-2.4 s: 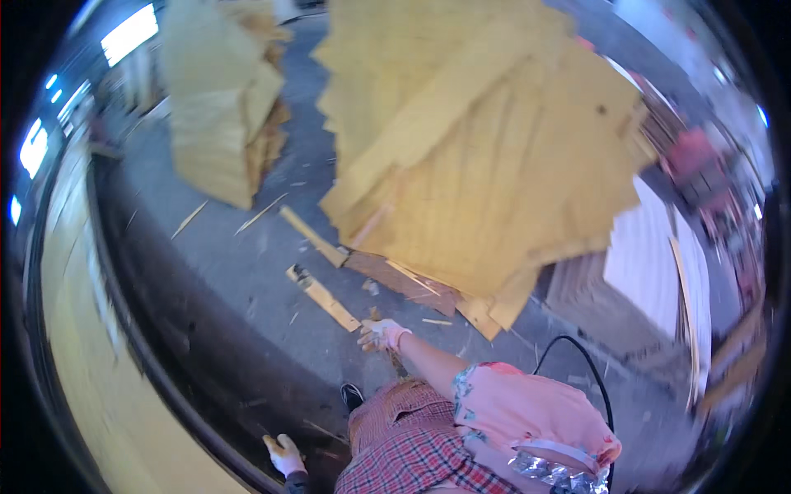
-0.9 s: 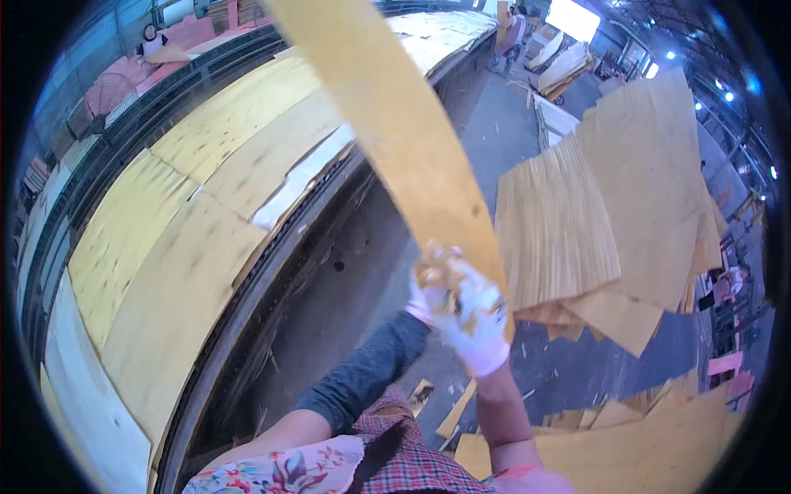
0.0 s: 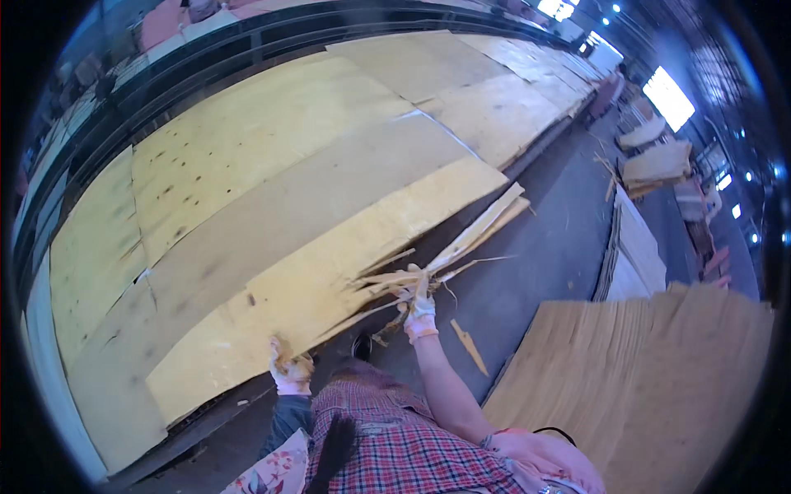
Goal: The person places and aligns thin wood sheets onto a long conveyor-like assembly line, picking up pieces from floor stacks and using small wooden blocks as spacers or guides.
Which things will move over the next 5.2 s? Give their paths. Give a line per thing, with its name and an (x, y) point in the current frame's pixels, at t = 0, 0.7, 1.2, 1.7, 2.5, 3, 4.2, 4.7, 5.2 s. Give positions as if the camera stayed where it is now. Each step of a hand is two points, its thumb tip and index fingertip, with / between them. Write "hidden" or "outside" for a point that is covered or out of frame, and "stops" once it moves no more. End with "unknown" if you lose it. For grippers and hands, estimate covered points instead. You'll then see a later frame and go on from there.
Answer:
long wide veneer strip with a knot: (319, 272) (371, 269) (337, 300) (335, 300) (369, 264) (304, 300) stops
narrow veneer strip: hidden hidden hidden hidden hidden (414, 397) outside (236, 431) (230, 373)
small dark-bladed knife: (389, 329) (423, 308) (439, 297) (437, 298) (427, 293) hidden hidden (390, 480) (231, 348)
left hand: (273, 344)/(282, 337) (346, 340)/(349, 335) (355, 323)/(355, 317) (355, 344)/(363, 350) (329, 311)/(328, 284) (326, 302)/(326, 275) outside (233, 443)/(223, 419) (227, 377)/(222, 374)
right hand: (427, 275)/(411, 270) (451, 260)/(437, 265) (456, 248)/(442, 253) (455, 250)/(441, 254) (446, 252)/(436, 256) (564, 363)/(558, 361) outside (391, 442)/(390, 447) (223, 349)/(247, 349)

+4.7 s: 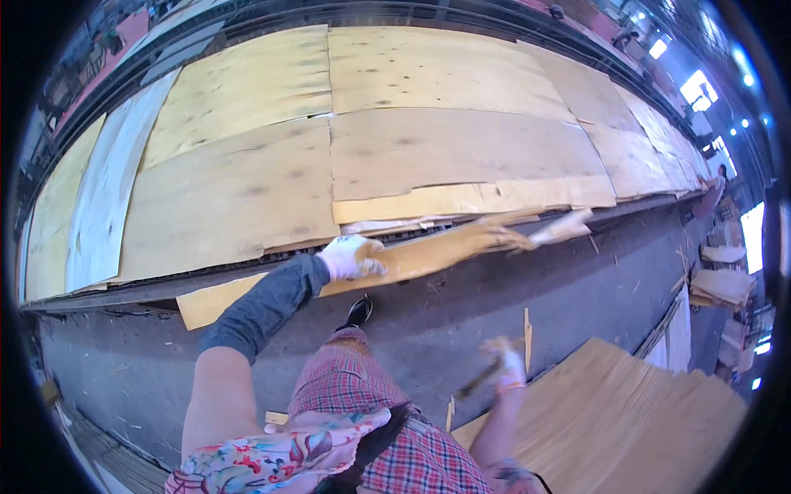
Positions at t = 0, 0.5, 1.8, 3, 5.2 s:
narrow veneer strip: (389, 263) (377, 227) (450, 356) (435, 439) (425, 206)
small dark-bladed knife: (477, 382) (391, 207) (467, 398) hidden hidden
left hand: (381, 271)/(377, 249) (374, 228)/(364, 227) (397, 366)/(395, 358) (451, 448)/(455, 434) (433, 213)/(409, 204)
right hand: (503, 339)/(496, 345) (387, 203)/(404, 216) (522, 358)/(510, 350) outside (624, 261)/(618, 269)

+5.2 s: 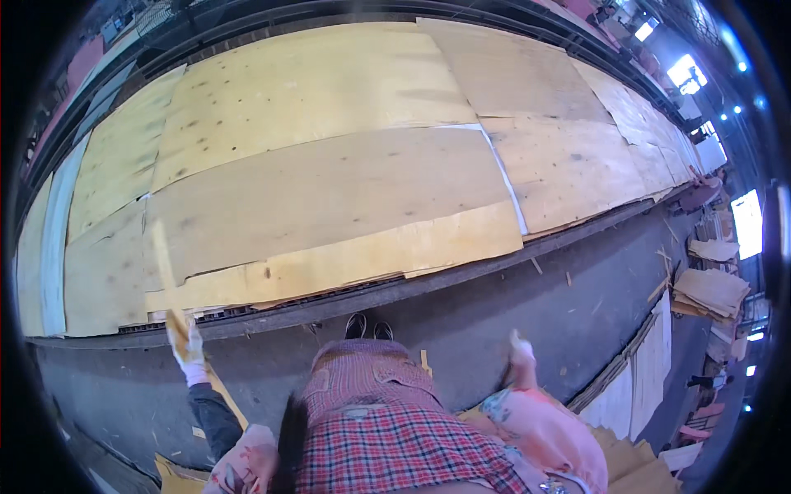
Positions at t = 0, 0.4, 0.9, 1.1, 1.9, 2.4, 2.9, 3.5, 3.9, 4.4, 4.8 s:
long wide veneer strip with a knot: (340, 261) (340, 261) (310, 273) (297, 270) (377, 291) (331, 289) (299, 286) (265, 329) (279, 334) (304, 300) (310, 303)
narrow veneer strip: (177, 315) (273, 314) (246, 305) (227, 303) (281, 357) (174, 324) (180, 405) (207, 435) (222, 443) (216, 431) (206, 420)
small dark-bladed knife: hidden (485, 292) (500, 277) (511, 264) (467, 295) (395, 308) (303, 320) (433, 337) (438, 355) (442, 291) (432, 290)
left hand: (179, 324)/(163, 315) (244, 329)/(244, 324) (238, 307)/(250, 305) (223, 300)/(236, 301) (249, 351)/(266, 359) (185, 303)/(198, 286) (187, 302)/(192, 288) (183, 339)/(194, 334) (195, 351)/(205, 342) (201, 328)/(214, 326) (200, 321)/(213, 323)
right hand: (519, 343)/(513, 349) (501, 246)/(492, 250) (521, 219)/(514, 225) (547, 221)/(538, 223) (510, 252)/(509, 252) unknown

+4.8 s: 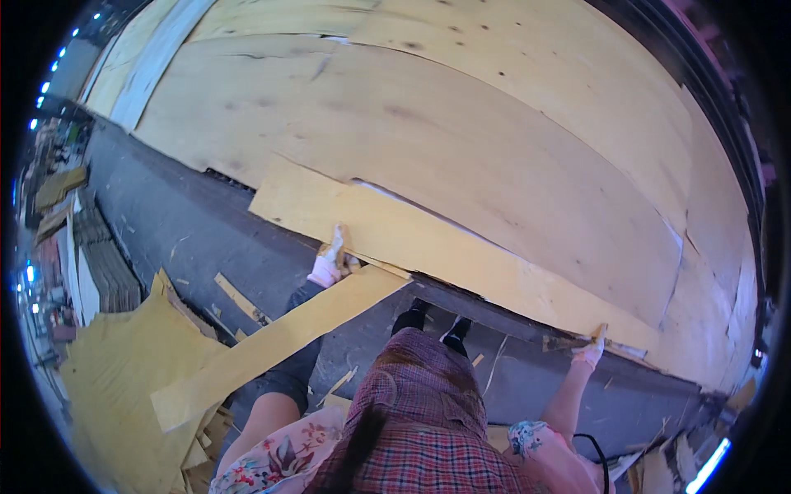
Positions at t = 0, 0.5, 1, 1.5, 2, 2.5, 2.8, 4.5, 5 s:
long wide veneer strip with a knot: (439, 253) (479, 269) (477, 269) (454, 249) stops
narrow veneer strip: (278, 340) (306, 303) (293, 301) (295, 317) (345, 210) (643, 229) (674, 274) (661, 290) (681, 298)
small dark-bladed knife: (561, 342) (553, 353) (510, 318) (437, 261) (537, 322) (613, 370) hidden hidden (669, 339)
left hand: (341, 227)/(353, 236) (337, 243)/(329, 224) (332, 236)/(338, 236) (340, 252)/(357, 269) (347, 318)/(393, 269) (604, 305)/(608, 289) (646, 331)/(643, 322) (643, 323)/(642, 311) (661, 338)/(655, 335)
right hand: (605, 325)/(597, 323) (593, 321)/(587, 326) (594, 323)/(597, 328) (380, 282)/(373, 268) (398, 322)/(417, 324) (596, 337)/(601, 330) (621, 356)/(625, 348) (633, 364)/(630, 359) (684, 313)/(678, 309)

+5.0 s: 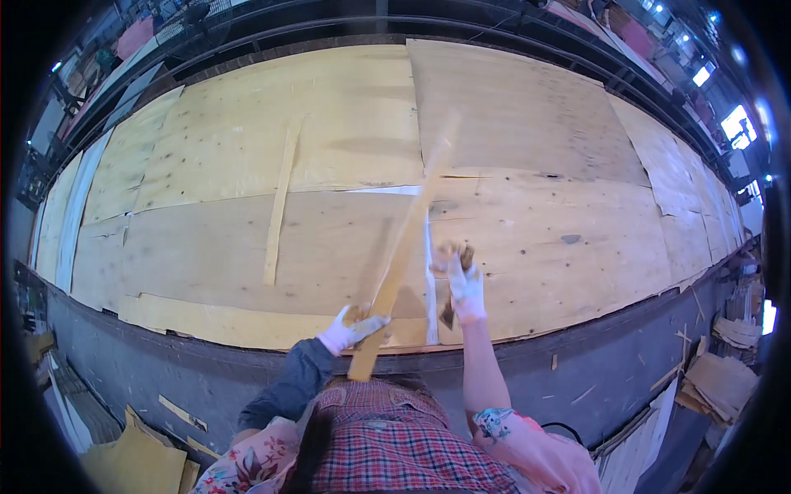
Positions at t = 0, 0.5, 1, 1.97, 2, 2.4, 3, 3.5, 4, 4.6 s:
narrow veneer strip: (402, 253) (383, 261) (274, 265) (451, 251) (453, 259) (435, 289) (434, 284) (437, 284) (439, 278) (434, 248)
small dark-bladed knife: (450, 309) (418, 281) (377, 339) hidden hidden hidden hidden (394, 374) hidden hidden
left hand: (386, 318)/(387, 317) (350, 322)/(357, 314) (288, 276)/(296, 276) (351, 308)/(334, 281) (352, 310)/(336, 283) (352, 314)/(340, 287) (434, 322)/(438, 290) stops
right hand: (448, 264)/(445, 265) (428, 222)/(426, 222) (354, 295)/(352, 304) (459, 329)/(459, 332) (460, 335)/(460, 338) (450, 365)/(451, 369) (448, 364)/(451, 367) (443, 339)/(426, 341) (447, 379)/(432, 383) (453, 342)/(453, 344)

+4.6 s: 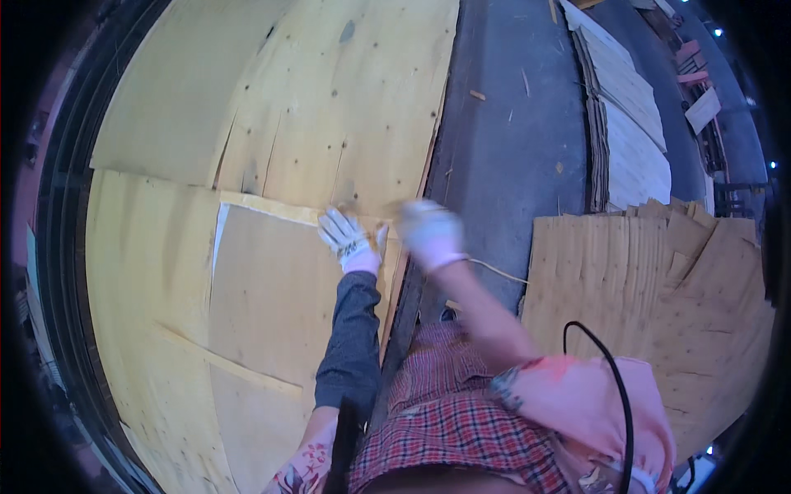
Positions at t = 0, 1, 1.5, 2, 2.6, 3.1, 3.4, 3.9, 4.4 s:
small veneer offcut: hidden (412, 486) outside outside outside outside outside (242, 480) hidden
small dark-bladed knife: hidden (416, 463) (346, 492) outside outside outside outside (265, 482) outside
left hand: (377, 227)/(342, 210) (425, 489)/(422, 479) outside outside outside outside outside outside (313, 485)/(296, 480)
right hand: (409, 219)/(413, 216) (395, 485)/(394, 478) outside outside outside outside outside/(235, 491) (237, 479)/(242, 473) (375, 486)/(376, 482)

